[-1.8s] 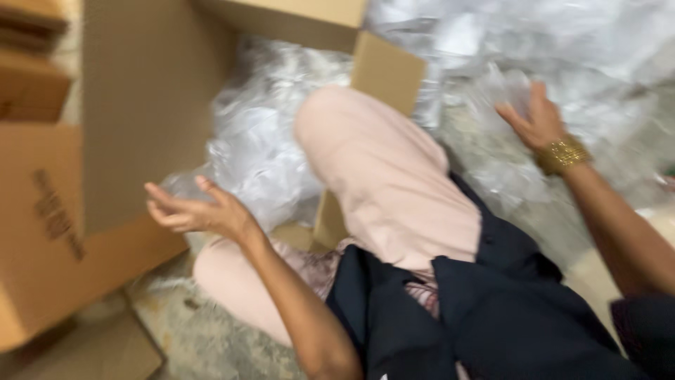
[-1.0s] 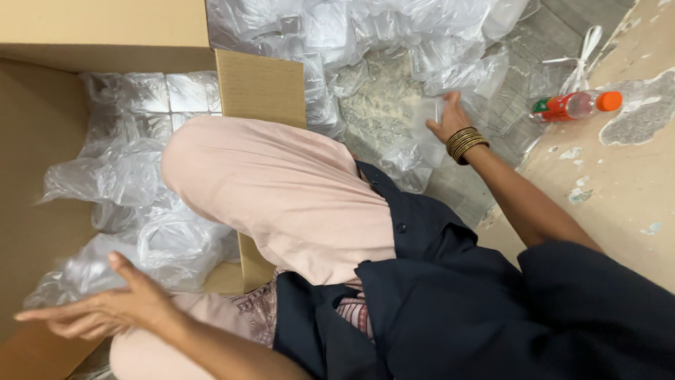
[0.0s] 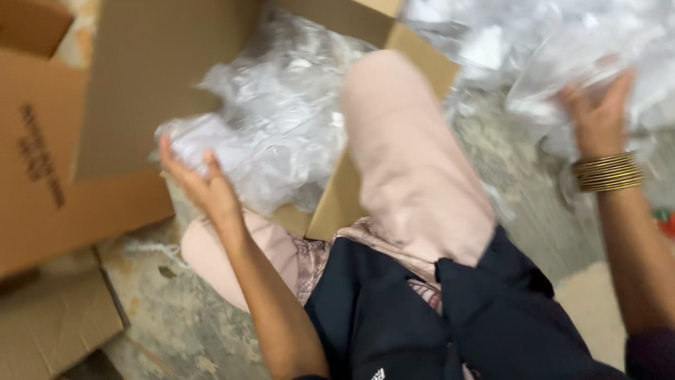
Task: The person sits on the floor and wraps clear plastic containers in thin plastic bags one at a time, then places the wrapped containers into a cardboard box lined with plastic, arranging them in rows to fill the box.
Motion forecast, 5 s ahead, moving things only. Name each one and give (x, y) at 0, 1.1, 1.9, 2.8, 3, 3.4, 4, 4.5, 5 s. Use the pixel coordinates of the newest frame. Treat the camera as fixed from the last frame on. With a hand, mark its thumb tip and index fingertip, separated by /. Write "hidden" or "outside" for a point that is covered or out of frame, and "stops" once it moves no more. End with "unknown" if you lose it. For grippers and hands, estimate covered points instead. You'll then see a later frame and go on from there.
bagged clear plastic container: (202, 146) (260, 139) (266, 135) (268, 138) (268, 142) (264, 146) (264, 148) (284, 68) (332, 103)
left hand: (211, 156)/(167, 142) (241, 152)/(236, 124) (250, 151)/(246, 124) (238, 156)/(229, 122) (237, 157)/(228, 125) (230, 160)/(218, 132) (236, 158)/(223, 129) (236, 142)/(199, 129) (209, 172)/(173, 190)
right hand: (567, 85)/(615, 70) (277, 179)/(257, 122) (272, 151)/(254, 106) (263, 156)/(250, 105) (268, 166)/(249, 115) (262, 171)/(242, 121) (266, 170)/(247, 125) (286, 95)/(261, 45) (382, 128)/(348, 92)

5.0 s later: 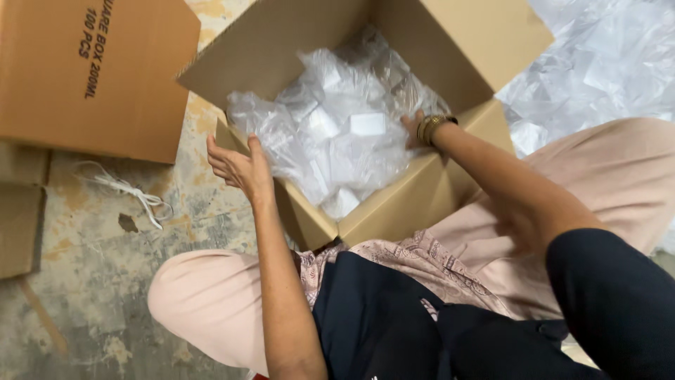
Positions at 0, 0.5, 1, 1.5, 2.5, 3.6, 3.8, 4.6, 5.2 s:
open cardboard box: (356, 103) (357, 123) (354, 127) stops
bagged clear plastic container: (374, 129) (365, 148) (363, 152) hidden hidden hidden hidden hidden hidden
left hand: (256, 135)/(209, 135) (254, 130)/(224, 125) (240, 130)/(227, 131) (242, 131)/(226, 131) (246, 131)/(229, 131) (246, 135)/(230, 134) (246, 136)/(230, 134) (243, 129)/(225, 128) (246, 136)/(230, 134)
right hand: (418, 167)/(398, 125) (376, 171)/(371, 127) (398, 134)/(410, 111) (336, 129)/(327, 90) (374, 130)/(365, 87) (356, 80)/(378, 61) (353, 94)/(368, 65) (344, 117)/(356, 91) (374, 71)/(397, 19)

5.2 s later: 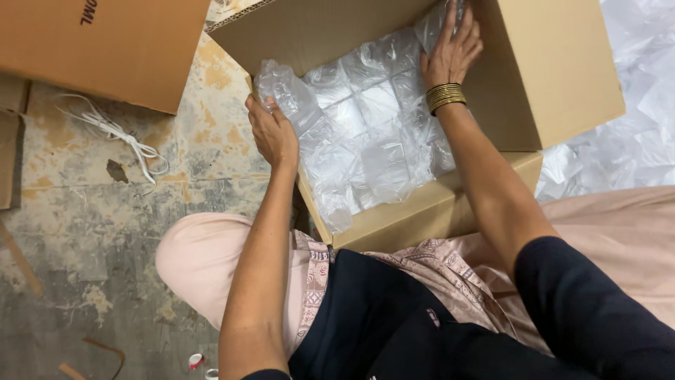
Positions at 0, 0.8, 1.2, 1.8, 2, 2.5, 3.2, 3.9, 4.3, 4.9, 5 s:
open cardboard box: (388, 109) (392, 107) (387, 103) (408, 103) stops
bagged clear plastic container: (388, 164) (388, 164) (406, 120) (408, 88) (392, 145) (402, 144) (432, 137) (425, 139) (422, 148) (412, 144) (423, 145)
left hand: (268, 97)/(249, 92) (270, 96)/(251, 91) (270, 93)/(251, 89) (328, 86)/(299, 56) (339, 124)/(352, 79) (342, 116)/(372, 96) (387, 124)/(396, 101) (378, 119)/(390, 107) (386, 126)/(394, 114) (390, 129)/(390, 103) (403, 140)/(395, 98)
right hand: (419, 47)/outside (389, 138)/(403, 98) (408, 131)/(410, 82) (399, 100)/(426, 55) (387, 159)/(411, 96) (410, 159)/(429, 119) (404, 172)/(437, 99) (399, 167)/(432, 105) (398, 173)/(430, 106) (402, 184)/(430, 104) (408, 173)/(430, 102)

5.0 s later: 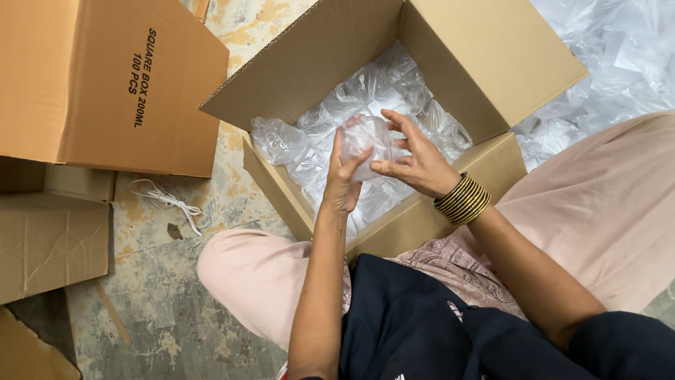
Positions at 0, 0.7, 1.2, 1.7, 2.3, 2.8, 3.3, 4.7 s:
open cardboard box: (382, 121) (382, 121) (382, 121) (382, 121) (382, 121) (372, 131) stops
bagged clear plastic container: (366, 146) (371, 142) (369, 142) (364, 145) (412, 78) (410, 92) (405, 104) (402, 98)
left hand: (367, 150)/(358, 119) (365, 139)/(364, 115) (358, 138)/(362, 119) (353, 140)/(359, 122) (290, 150)/(249, 149) (288, 165)/(267, 158) (287, 163)/(267, 156) (284, 158)/(263, 153)
right hand: (374, 174)/(382, 114) (379, 166)/(383, 115) (378, 167)/(382, 119) (375, 170)/(373, 122) (410, 97)/(422, 50) (408, 103)/(420, 68) (388, 109)/(414, 75) (397, 117)/(383, 94)

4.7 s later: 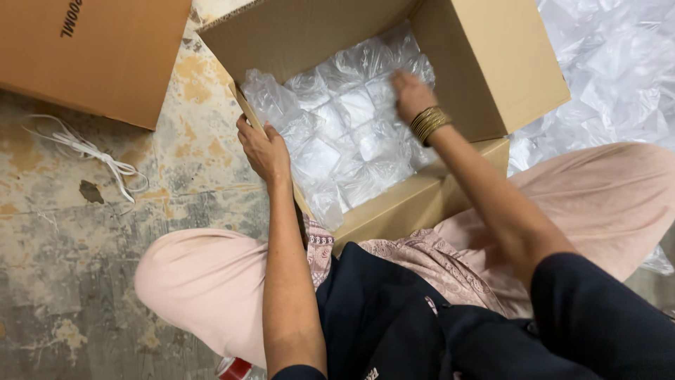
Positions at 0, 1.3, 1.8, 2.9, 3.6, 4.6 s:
right hand: (391, 102)/(381, 74) (328, 216)/(313, 191) (340, 188)/(337, 150) (390, 124)/(430, 84) (353, 131)/(359, 106) (453, 148)/(450, 123)

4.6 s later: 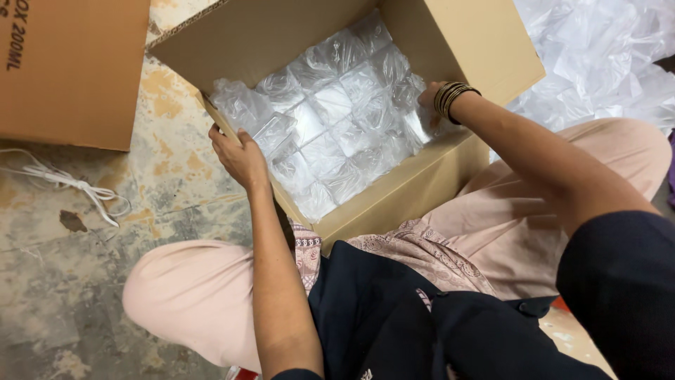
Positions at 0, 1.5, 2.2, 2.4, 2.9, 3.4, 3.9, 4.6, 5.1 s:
open cardboard box: (343, 106) (341, 113) (346, 108) (346, 107) (349, 105) (350, 98) stops
left hand: (239, 124)/(210, 115) (242, 129)/(214, 119) (243, 124)/(214, 113) (245, 126)/(216, 115) (248, 127)/(220, 115) (246, 118)/(215, 109) (236, 104)/(215, 106) stops
right hand: (433, 133)/(427, 109) (429, 129)/(425, 120) (386, 99)/(389, 79) (387, 96)/(383, 63) (400, 79)/(379, 41) (349, 94)/(331, 47) (314, 187)/(302, 176) (304, 173)/(267, 130) (277, 184)/(275, 151)

